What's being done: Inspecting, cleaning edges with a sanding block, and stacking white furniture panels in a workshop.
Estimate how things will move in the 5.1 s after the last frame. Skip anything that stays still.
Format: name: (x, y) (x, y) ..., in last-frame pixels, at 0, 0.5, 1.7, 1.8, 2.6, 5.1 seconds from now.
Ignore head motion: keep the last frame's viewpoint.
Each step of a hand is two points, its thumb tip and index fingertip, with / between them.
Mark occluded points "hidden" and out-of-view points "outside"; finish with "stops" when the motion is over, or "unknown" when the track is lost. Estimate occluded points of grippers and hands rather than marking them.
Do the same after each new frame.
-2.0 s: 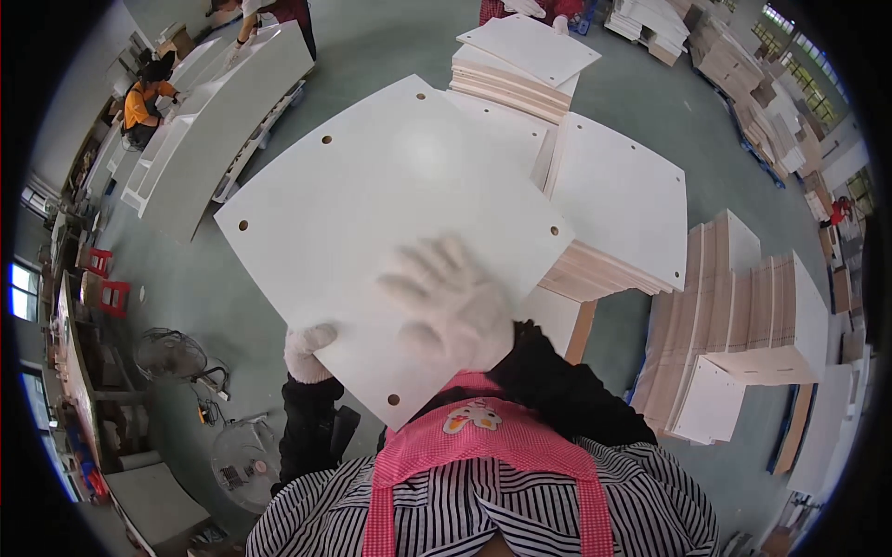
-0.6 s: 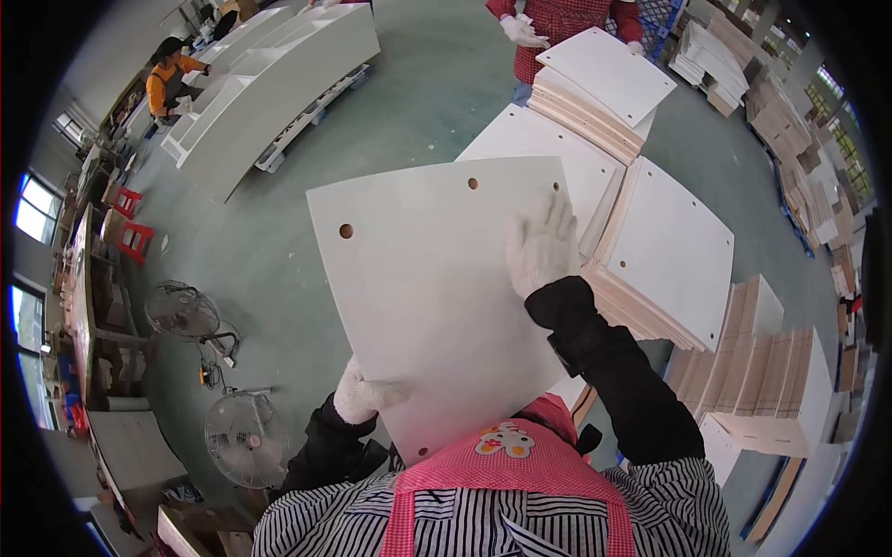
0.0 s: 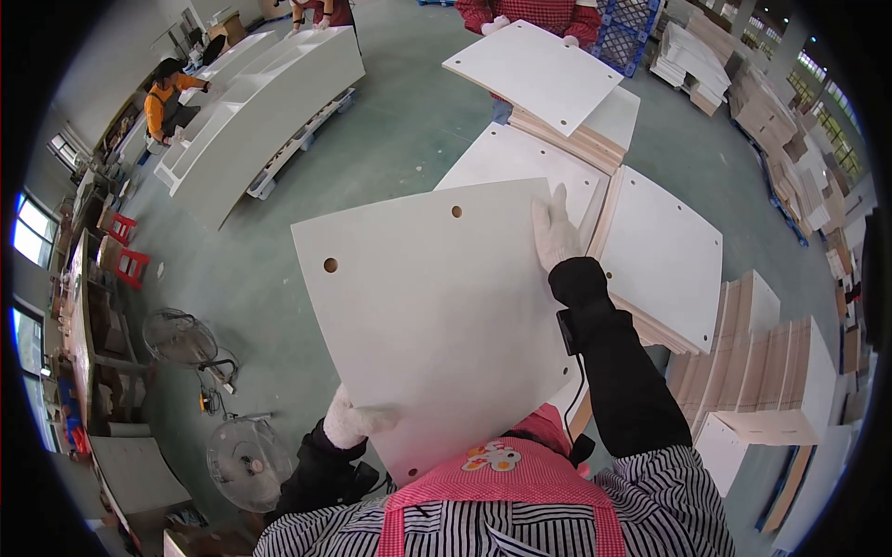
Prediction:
white panel with drilled holes: (435, 323) (450, 324) (410, 529) (412, 541) outside outside
left hand: (395, 420)/(397, 378) (366, 377)/(395, 368) outside/(283, 544) outside outside unknown
right hand: (539, 203)/(557, 193) (509, 231)/(505, 173) (513, 470)/(492, 453) (514, 493)/(492, 475) outside outside

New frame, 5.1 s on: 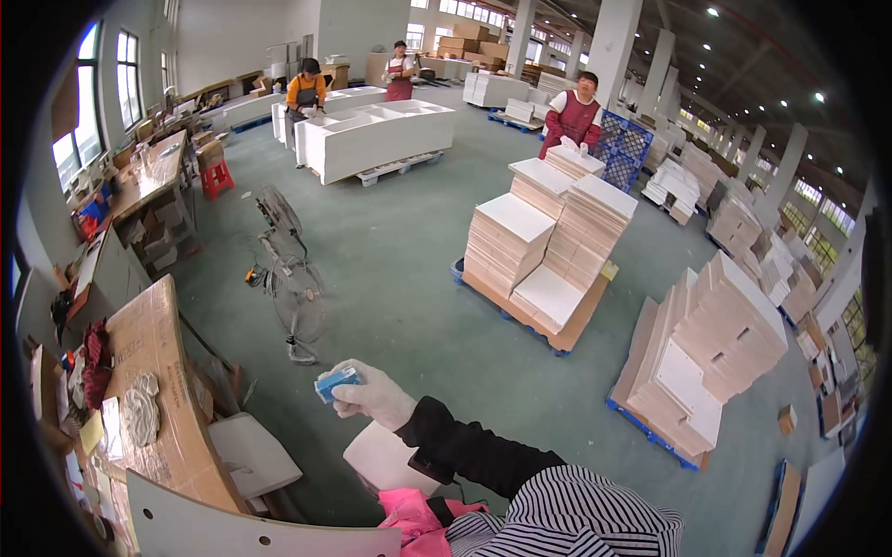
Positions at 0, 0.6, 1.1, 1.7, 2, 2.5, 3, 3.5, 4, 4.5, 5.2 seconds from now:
white panel with drilled holes: (251, 540) (237, 548) (230, 551) (229, 538) (226, 538) (231, 546) (236, 553) outside outside outside outside
blue sanding block: (336, 384) (312, 412) (291, 433) (313, 407) (325, 408) (310, 425) (304, 437) (313, 358) (230, 443) (177, 430) (210, 485)
left hand: (164, 555)/(142, 547) outside outside (160, 556)/(143, 556) outside unknown
right hand: (335, 390)/(329, 377) (325, 394)/(317, 392) (302, 424)/(303, 423) (313, 414)/(309, 414) (321, 417)/(318, 419) (311, 426)/(308, 427) (302, 438)/(297, 438) (329, 362)/(316, 374) (270, 444)/(252, 435) (200, 435)/(188, 426) (297, 481)/(277, 472)

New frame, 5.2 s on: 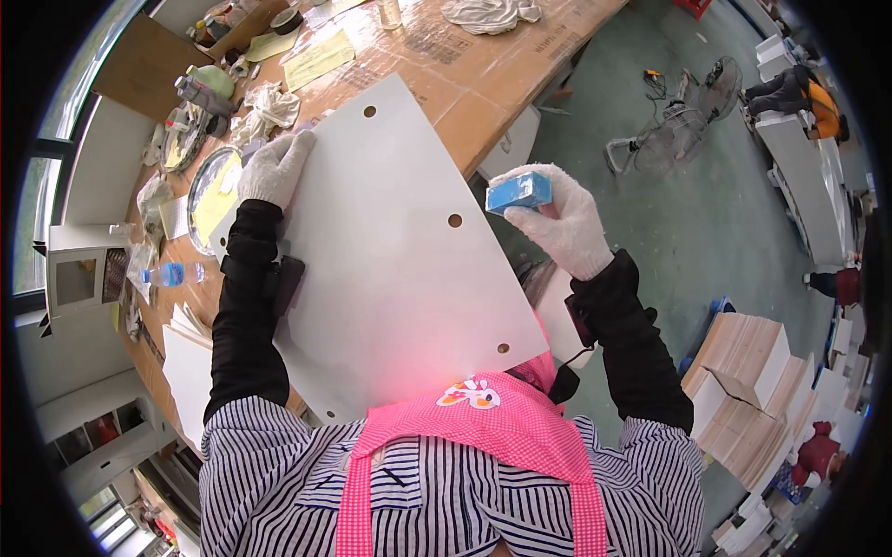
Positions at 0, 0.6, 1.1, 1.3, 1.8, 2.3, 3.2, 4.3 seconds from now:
white panel with drilled holes: (374, 265) (371, 268) (366, 268) (367, 267) (362, 269) (362, 269) (359, 263) (352, 266)
blue sanding block: (519, 192) (515, 214) (523, 241) (511, 197) (527, 232) (540, 284) (548, 307) (510, 242)
left hand: (306, 137)/(304, 143) (298, 144)/(296, 148) (290, 147)/(286, 153) (292, 141)/(288, 143) (286, 144)/(283, 147) (288, 145)/(281, 149) (291, 140)/(284, 144) (283, 141)/(280, 143)
right hand: (505, 213)/(505, 182) (505, 232)/(503, 202) (515, 257)/(509, 226) (502, 219)/(503, 187) (517, 252)/(512, 221) (533, 303)/(523, 273) (540, 325)/(536, 297) (506, 266)/(501, 234)

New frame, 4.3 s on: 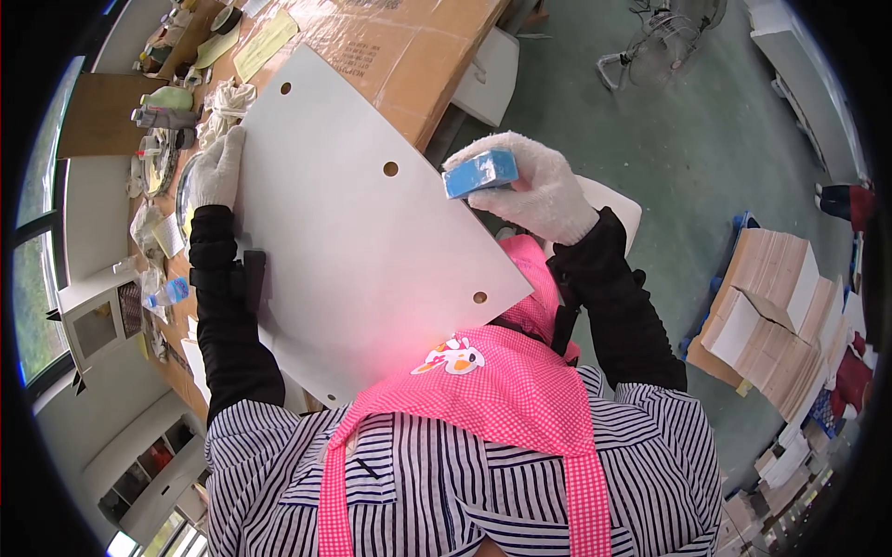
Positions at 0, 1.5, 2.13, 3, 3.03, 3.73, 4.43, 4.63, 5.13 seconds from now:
white panel with drilled holes: (337, 234) (330, 221) (318, 274) (266, 332) (263, 328) (305, 251) (384, 234) (386, 225) (417, 215)
blue sanding block: (479, 174) (374, 35) (523, 200) (212, 198) (206, 198) (214, 190) (224, 180) stops
left hand: (236, 134)/(237, 136) (238, 124)/(237, 130) (208, 215)/(212, 222) (195, 341)/(206, 351) (193, 336)/(203, 346) (200, 212)/(202, 220) (275, 141)/(270, 148) (288, 121)/(282, 130) (346, 98)/(336, 101)
right hand: (481, 202)/(465, 167) (377, 64)/(368, 41) (524, 221)/(503, 197) (227, 197)/(227, 185) (223, 197)/(223, 185) (419, 202)/(388, 163) (549, 160)/(534, 150) (550, 247)/(530, 187) (490, 135)/(495, 107)

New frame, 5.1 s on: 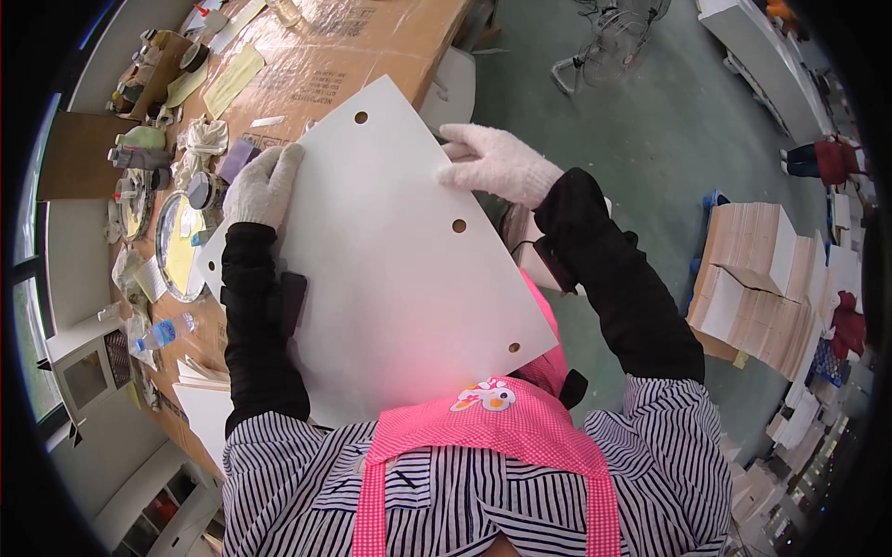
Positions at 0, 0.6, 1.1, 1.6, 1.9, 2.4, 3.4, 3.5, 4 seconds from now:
white panel with drilled holes: (379, 262) (462, 264) (525, 297) (697, 368) (725, 390) (737, 402) (760, 382) (775, 390) (844, 354)
left hand: (295, 148)/(291, 153) (411, 105)/(394, 108) (557, 139)/(525, 120) (755, 241)/(733, 205) (797, 288)/(783, 248) (820, 326)/(813, 282) (845, 299)/(836, 257) (855, 304)/(845, 263) unknown
right hand: (440, 167)/(448, 137) (545, 256)/(535, 233) (609, 425)/(605, 378) (727, 392)/(715, 370) (722, 428)/(715, 402) (739, 436)/(734, 410) (732, 453)/(719, 428) (718, 464)/(720, 438) (765, 459)/(794, 421)

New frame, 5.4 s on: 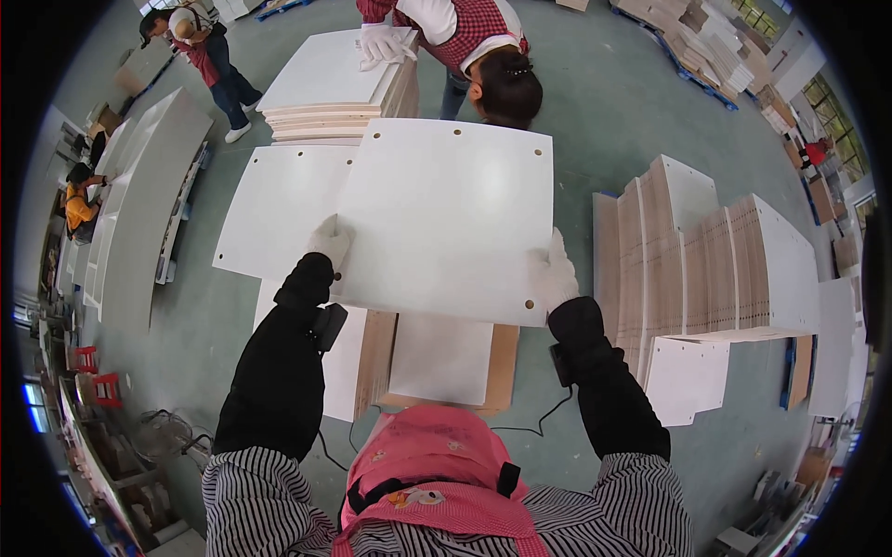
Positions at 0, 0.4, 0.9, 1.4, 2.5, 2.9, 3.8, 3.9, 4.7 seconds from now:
white panel with drilled holes: (446, 216) (441, 215) (426, 214) stops
left hand: (350, 231)/(343, 216) (347, 239)/(352, 220) (299, 262)/(312, 255) (262, 375)/(252, 369) (297, 381)/(274, 371) unknown
right hand: (534, 254)/(554, 230) (540, 248)/(551, 225) (581, 255)/(585, 254) (392, 364)/(394, 346) (273, 315)/(264, 294) (292, 321)/(291, 296) (281, 331)/(276, 303) (278, 335)/(270, 309) (305, 334)/(292, 311)

